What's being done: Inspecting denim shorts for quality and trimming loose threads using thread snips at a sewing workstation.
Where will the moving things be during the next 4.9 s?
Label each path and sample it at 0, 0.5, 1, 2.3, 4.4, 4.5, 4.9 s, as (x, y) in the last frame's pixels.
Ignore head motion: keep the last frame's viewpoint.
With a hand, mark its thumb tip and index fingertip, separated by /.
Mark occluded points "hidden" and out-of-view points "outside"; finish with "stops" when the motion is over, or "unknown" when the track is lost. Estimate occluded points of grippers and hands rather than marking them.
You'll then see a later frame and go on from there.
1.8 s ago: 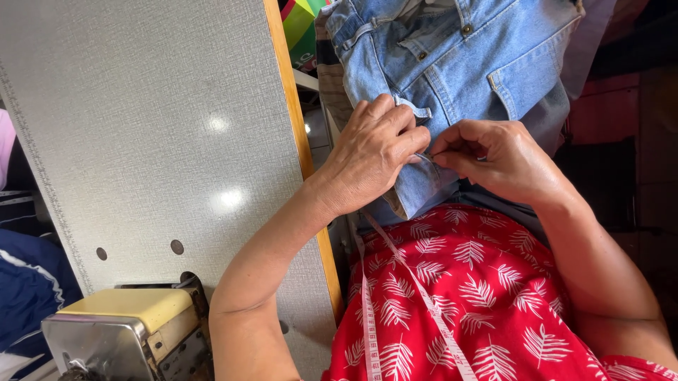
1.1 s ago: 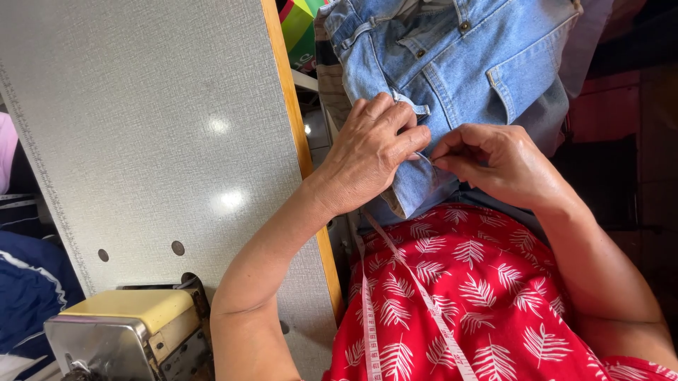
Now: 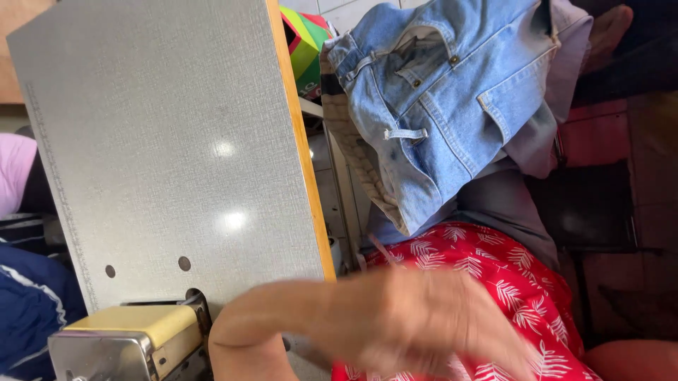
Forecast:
light blue denim shorts: (445, 106) (445, 106) (445, 106) (449, 89) (446, 96) stops

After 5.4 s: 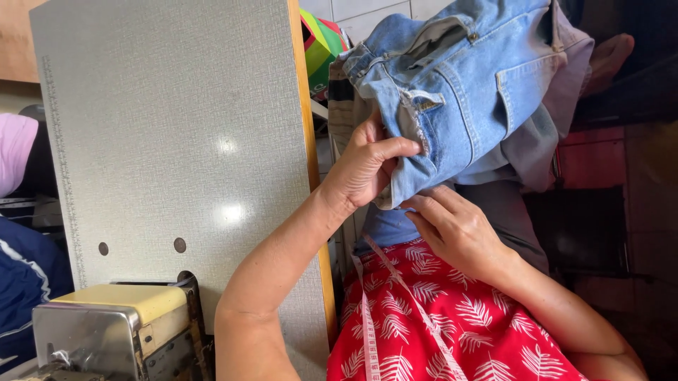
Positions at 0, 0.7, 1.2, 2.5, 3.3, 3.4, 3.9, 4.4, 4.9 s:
light blue denim shorts: (453, 95) (453, 84) (450, 98) (467, 104) (483, 112) (484, 110) (472, 109) (469, 106) (489, 106)
left hand: (418, 149)/(408, 109) (408, 99)/(402, 76) (396, 92)/(408, 80) (441, 140)/(441, 146) (450, 150)/(455, 135) (449, 161)/(463, 134) (456, 176)/(456, 158) (362, 104)/(395, 72) (346, 78)/(372, 69)
right hand: (406, 211)/(404, 203) (445, 117)/(457, 103) (487, 50)/(496, 38) (452, 217)/(449, 224) (460, 236)/(459, 212) (462, 236)/(458, 214) (469, 234)/(460, 220) (433, 220)/(436, 216) (576, 221)/(585, 212)

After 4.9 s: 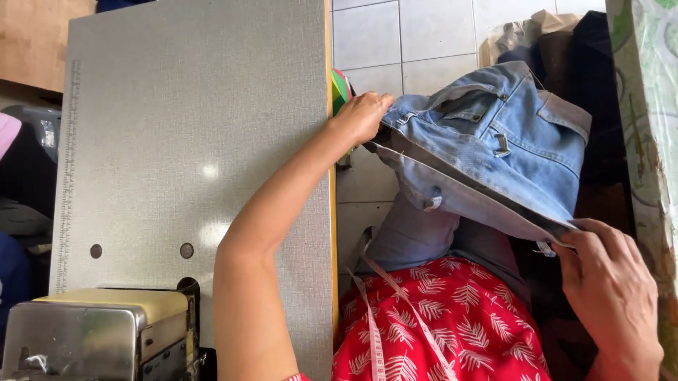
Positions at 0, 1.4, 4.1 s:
light blue denim shorts: (487, 148) (581, 93) (486, 132)
left hand: (363, 114)/(386, 110) (377, 61)/(382, 70) (341, 108)/(326, 105)
right hand: (560, 246)/(567, 238) outside outside/(668, 83)

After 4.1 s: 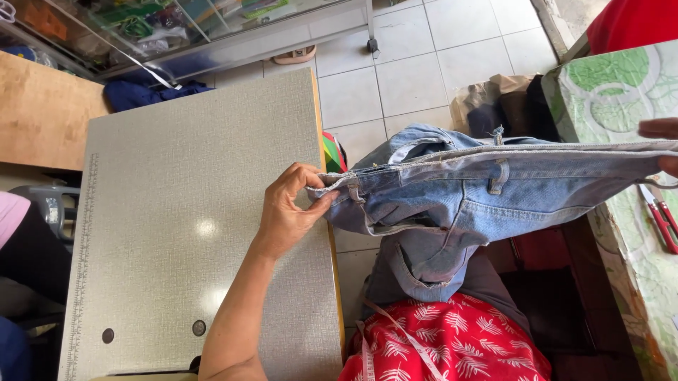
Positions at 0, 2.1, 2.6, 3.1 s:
light blue denim shorts: (466, 196) (452, 198) (453, 199) (437, 206)
left hand: (335, 193)/(322, 193) (331, 194)/(315, 194) (329, 195)/(313, 183) (320, 215)/(321, 232)

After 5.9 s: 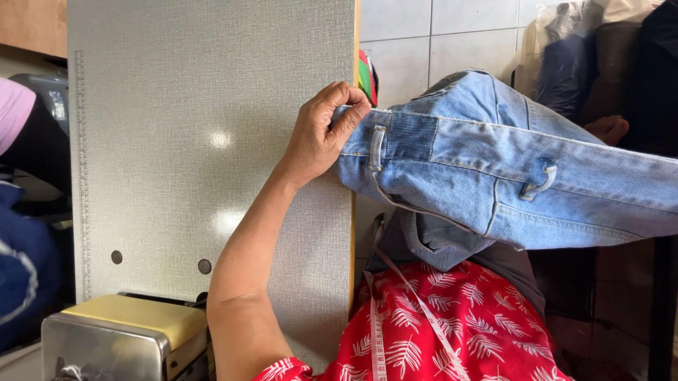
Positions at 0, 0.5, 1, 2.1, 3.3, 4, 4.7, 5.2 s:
light blue denim shorts: (493, 169) (506, 167) (486, 170) (494, 156) (477, 184) (462, 170) (444, 182) (451, 164)
left hand: (367, 105)/(366, 111) (369, 102)/(371, 108) (465, 187)/(489, 183) (589, 162)/(642, 122) (459, 274)/(477, 240) (435, 170)/(442, 164) (441, 148)/(436, 116) (416, 102)/(419, 83)

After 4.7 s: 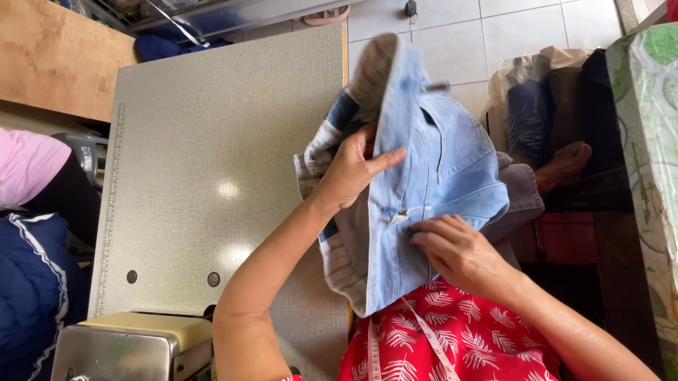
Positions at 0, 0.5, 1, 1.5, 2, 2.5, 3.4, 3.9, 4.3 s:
light blue denim shorts: (413, 180) (418, 167) (411, 177) (427, 170) (418, 172) (413, 169) (398, 168) stops
small metal razor blade: hidden hidden outside outside hidden hidden (419, 131) (409, 123) (409, 122)
left hand: (407, 152)/(401, 129) (385, 119)/(386, 105) (383, 147)/(351, 94) (407, 159)/(401, 144) (396, 151)/(388, 130) (398, 144)/(356, 85) (401, 122)/(394, 115) (396, 118)/(394, 113) (391, 117)/(393, 114)
right hand: (421, 243)/(413, 241) (430, 217)/(426, 187) (473, 231)/(466, 210) outside unknown

